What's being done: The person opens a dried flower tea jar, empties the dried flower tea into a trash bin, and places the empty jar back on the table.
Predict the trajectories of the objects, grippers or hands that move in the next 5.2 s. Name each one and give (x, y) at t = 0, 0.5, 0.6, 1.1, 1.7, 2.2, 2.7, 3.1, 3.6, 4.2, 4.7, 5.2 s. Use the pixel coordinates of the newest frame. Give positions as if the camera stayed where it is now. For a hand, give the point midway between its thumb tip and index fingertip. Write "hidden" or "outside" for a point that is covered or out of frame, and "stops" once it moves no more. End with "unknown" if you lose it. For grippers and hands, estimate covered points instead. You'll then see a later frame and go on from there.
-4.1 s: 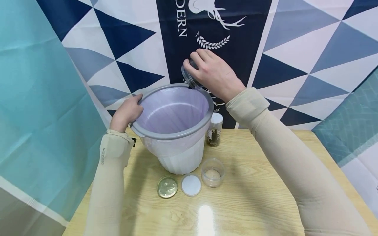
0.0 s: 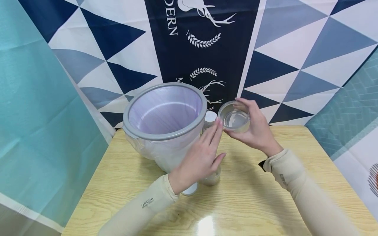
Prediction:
short clear plastic jar: (235, 117) (231, 136) (229, 138) (226, 150) (226, 155) (226, 158) (226, 159) stops
tall clear flower tea jar with label: (210, 126) (210, 126) (210, 126) (210, 126) (210, 126) (210, 126) (210, 126) (210, 126) (210, 126) (212, 128) (222, 123) (235, 125)
silver-white tea jar screw lid: (210, 117) (210, 117) (210, 117) (210, 117) (210, 117) (210, 117) (210, 117) (210, 117) (210, 117) (212, 117) (223, 108) (232, 108)
left hand: (229, 139) (226, 155) (226, 157) (227, 165) (229, 166) (231, 165) (231, 165) (229, 152) (230, 130) (229, 129) (236, 124) (242, 112)
right hand: (237, 115) (234, 135) (234, 137) (229, 149) (229, 154) (229, 158) (229, 159) (233, 138) (222, 124) (218, 123) (228, 118) (236, 120)

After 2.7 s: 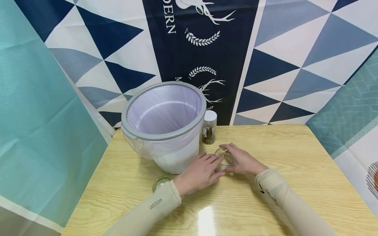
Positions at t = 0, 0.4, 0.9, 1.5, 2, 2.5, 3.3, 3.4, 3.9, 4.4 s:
tall clear flower tea jar with label: (209, 129) (209, 129) (209, 129) (211, 128) (221, 123) (234, 126) (239, 130) (239, 132) (231, 147) (231, 147)
silver-white tea jar screw lid: (210, 116) (210, 116) (210, 116) (211, 116) (222, 108) (231, 108) (235, 113) (234, 116) (222, 138) (223, 138)
left hand: (230, 165) (228, 152) (229, 130) (228, 129) (236, 123) (242, 112) (246, 114) (247, 116) (235, 134) (232, 131)
right hand: (228, 159) (233, 138) (222, 123) (217, 123) (228, 117) (236, 119) (236, 126) (235, 128) (226, 147) (228, 144)

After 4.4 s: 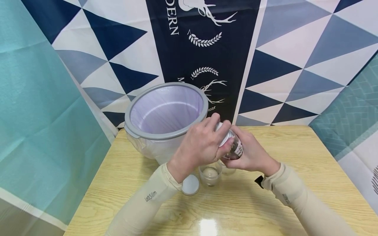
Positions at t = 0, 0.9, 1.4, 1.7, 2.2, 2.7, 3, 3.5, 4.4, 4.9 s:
left hand: (233, 130) (236, 135) (235, 132) (237, 135) (235, 132) (233, 134) (233, 134) (235, 135) (234, 136) (234, 148)
right hand: (229, 143) (236, 142) (236, 140) (236, 141) (236, 143) (235, 144) (237, 144) (235, 144) (235, 147) (234, 148)

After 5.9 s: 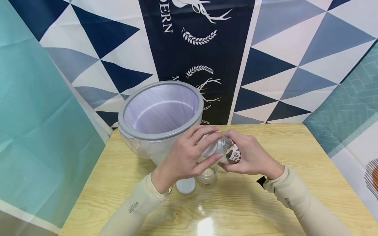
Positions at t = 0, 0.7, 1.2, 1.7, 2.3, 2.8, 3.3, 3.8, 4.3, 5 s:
tall clear flower tea jar with label: (230, 150) (232, 150) (230, 152) (230, 153) (230, 152) (232, 151) (233, 144) (237, 141) (244, 135) (249, 134)
silver-white tea jar screw lid: (213, 145) (213, 145) (213, 147) (211, 148) (205, 148) (194, 151) (192, 161) (170, 176) (142, 175) (137, 179)
left hand: (229, 145) (229, 150) (230, 145) (229, 145) (225, 144) (221, 148) (207, 161) (182, 179) (152, 173) (146, 174)
right hand: (226, 151) (227, 150) (226, 153) (226, 154) (226, 155) (227, 153) (230, 147) (235, 142) (243, 137) (247, 136)

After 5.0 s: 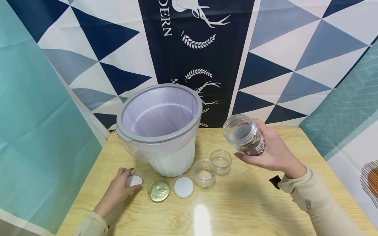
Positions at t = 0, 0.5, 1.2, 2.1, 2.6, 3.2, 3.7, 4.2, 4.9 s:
tall clear flower tea jar with label: (247, 137) (248, 137) (246, 135) (224, 99) (213, 89) (214, 89) (210, 87) (203, 84) (198, 81)
left hand: (144, 177) (147, 180) (135, 163) (119, 97) (133, 95) (134, 105) stops
right hand: (246, 139) (247, 139) (245, 137) (226, 102) (216, 92) (217, 92) (216, 89) (209, 83) (200, 80)

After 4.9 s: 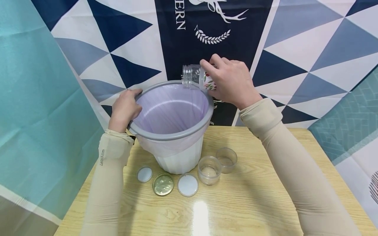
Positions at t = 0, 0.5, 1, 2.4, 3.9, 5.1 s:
tall clear flower tea jar with label: (209, 77) (212, 73) (212, 72) (211, 70) (209, 64) (210, 62)
right hand: (212, 77) (209, 71) (208, 67) (206, 64) (203, 60) (204, 60)

